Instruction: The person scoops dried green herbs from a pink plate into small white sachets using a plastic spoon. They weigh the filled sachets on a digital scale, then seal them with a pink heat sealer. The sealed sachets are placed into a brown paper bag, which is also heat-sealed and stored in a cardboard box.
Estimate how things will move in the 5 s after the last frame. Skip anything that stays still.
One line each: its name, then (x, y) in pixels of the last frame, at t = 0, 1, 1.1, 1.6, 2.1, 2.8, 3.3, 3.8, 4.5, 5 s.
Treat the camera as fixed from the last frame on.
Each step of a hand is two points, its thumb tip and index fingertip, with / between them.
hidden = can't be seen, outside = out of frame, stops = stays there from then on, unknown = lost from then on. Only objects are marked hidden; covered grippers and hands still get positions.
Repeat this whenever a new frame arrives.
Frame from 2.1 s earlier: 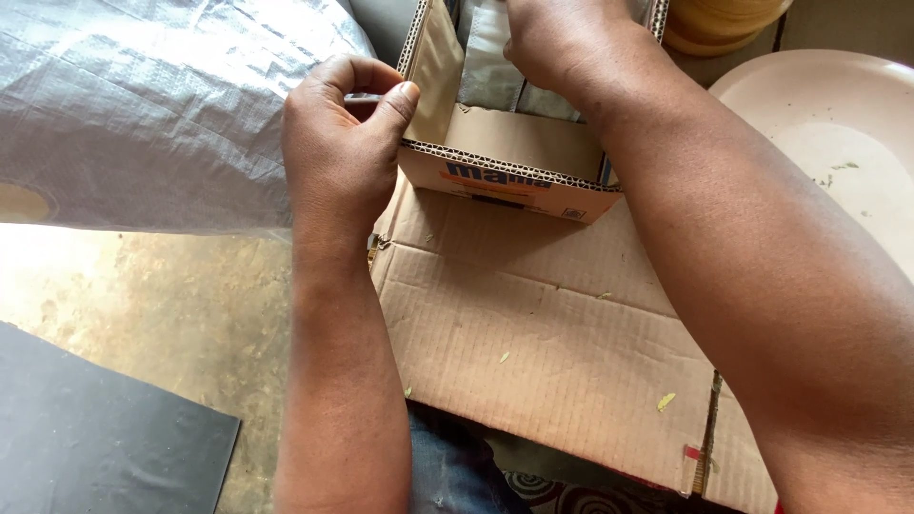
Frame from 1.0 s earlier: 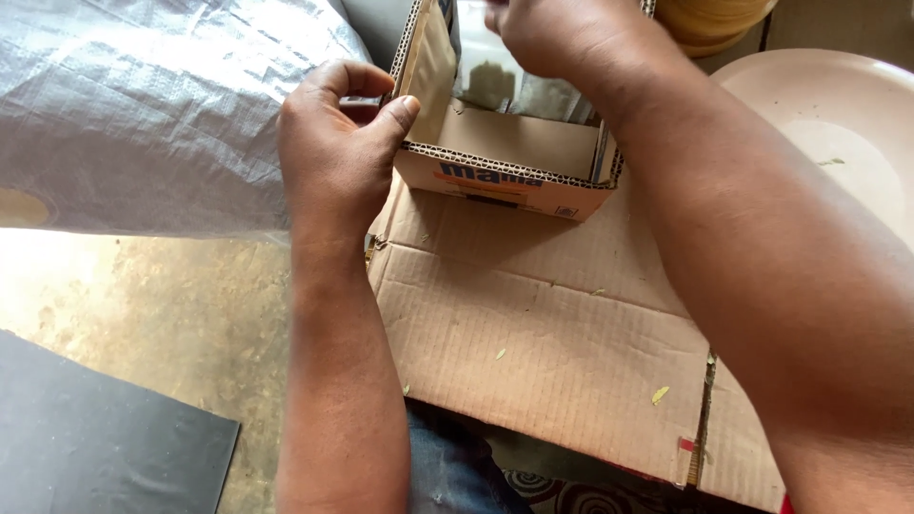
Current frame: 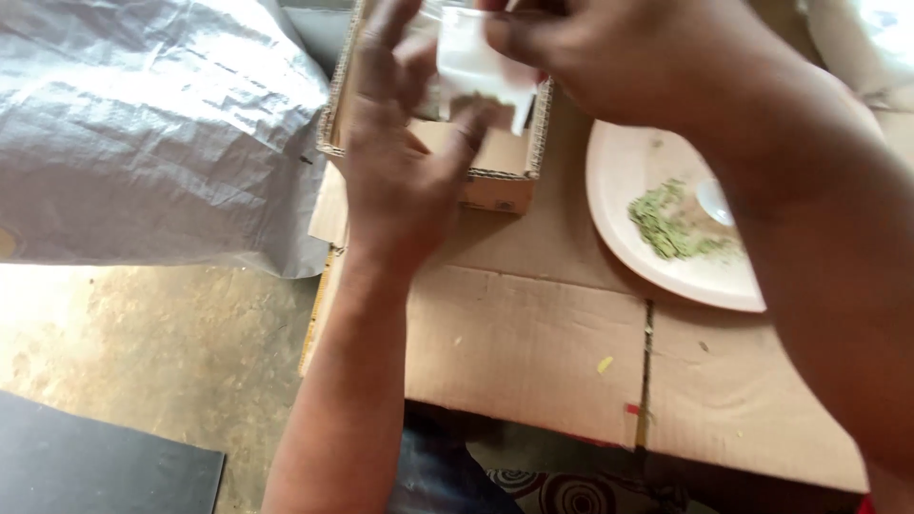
small white herb sachet with string: hidden outside outside outside outside outside outside outside (710, 268) (685, 294)
left hand: (492, 103)/outside (697, 316)/(701, 298) (691, 322)/(697, 304) (695, 332)/(700, 318) (683, 332)/(687, 317) (685, 334)/(689, 319) (690, 336)/(691, 317) (693, 336)/(694, 318) (710, 310)/(692, 278) (683, 305)/(681, 288)

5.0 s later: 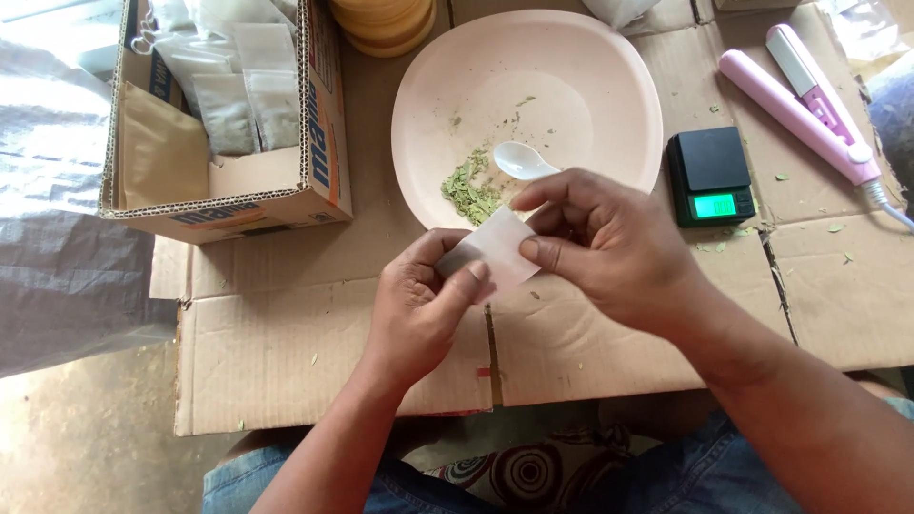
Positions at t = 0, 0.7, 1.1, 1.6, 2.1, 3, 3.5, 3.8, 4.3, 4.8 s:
small white herb sachet with string: (490, 254) (488, 256) (490, 259) (465, 245) (460, 240) (483, 226) (488, 234) (490, 233) (488, 229) (483, 227)
white plastic spoon: (550, 168) (550, 168) (550, 168) (570, 175) (564, 198) (556, 211) (550, 225) (550, 221) (547, 227) (544, 228)
left hand: (481, 265)/(485, 250) (484, 256)/(479, 255) (475, 250)/(474, 254) (454, 232)/(459, 238) (451, 227)/(454, 233) (468, 257)/(457, 202) (459, 255)/(464, 201) (457, 256)/(467, 214) (466, 264)/(457, 199) (466, 257)/(455, 191)
right hand: (520, 250)/(513, 209) (501, 265)/(517, 242) (522, 243)/(516, 228) (602, 180)/(590, 172) (626, 195)/(604, 184) (600, 208)/(583, 194) (588, 219)/(569, 208) (588, 219)/(573, 212) (581, 226)/(568, 220) (576, 230)/(562, 224)

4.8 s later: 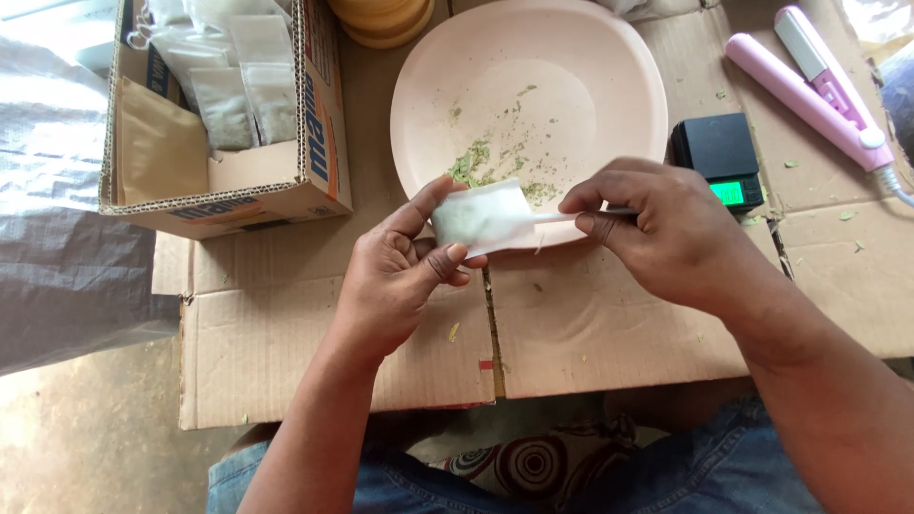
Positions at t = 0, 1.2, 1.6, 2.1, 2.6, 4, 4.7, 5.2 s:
small white herb sachet with string: (483, 218) (479, 210) (474, 205) (464, 231) (463, 231) (448, 226) (447, 224) (432, 209)
white plastic spoon: (544, 218) (545, 207) (562, 193) (540, 219) (545, 219) (552, 207) (555, 204) (585, 167)
left hand: (464, 249)/(453, 182) (459, 243)/(440, 176) (454, 237)/(437, 181) (489, 271)/(453, 174) (465, 263)/(458, 192) (455, 255)/(444, 188) (450, 251)/(442, 187) (465, 232)/(431, 172)
right hand: (577, 220)/(563, 214) (588, 208)/(578, 196) (602, 196)/(592, 183) (579, 222)/(566, 206) (580, 225)/(569, 207) (591, 210)/(581, 196) (595, 207)/(583, 195) (628, 172)/(619, 160)

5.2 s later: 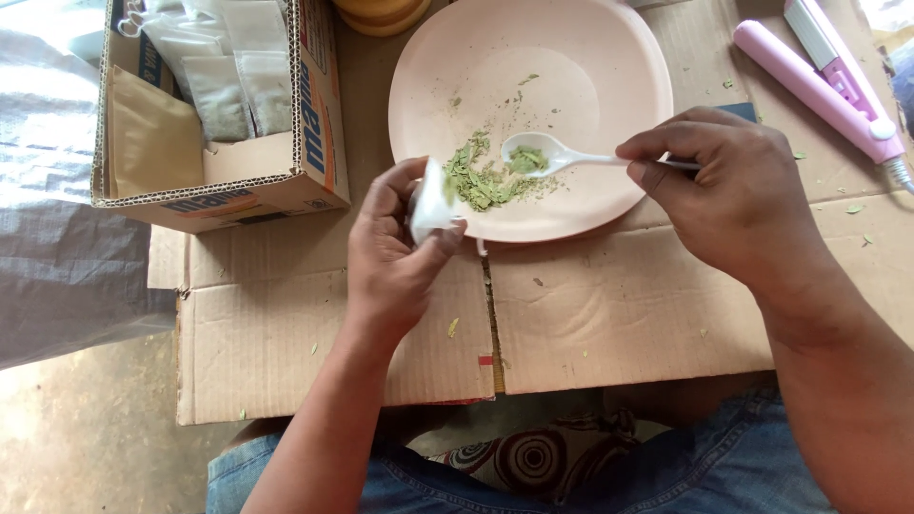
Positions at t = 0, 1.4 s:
small white herb sachet with string: (431, 201) (497, 276)
left hand: (465, 224)/(430, 164) (531, 318)/(546, 275)
right hand: (632, 164)/(623, 151) (537, 271)/(524, 233)

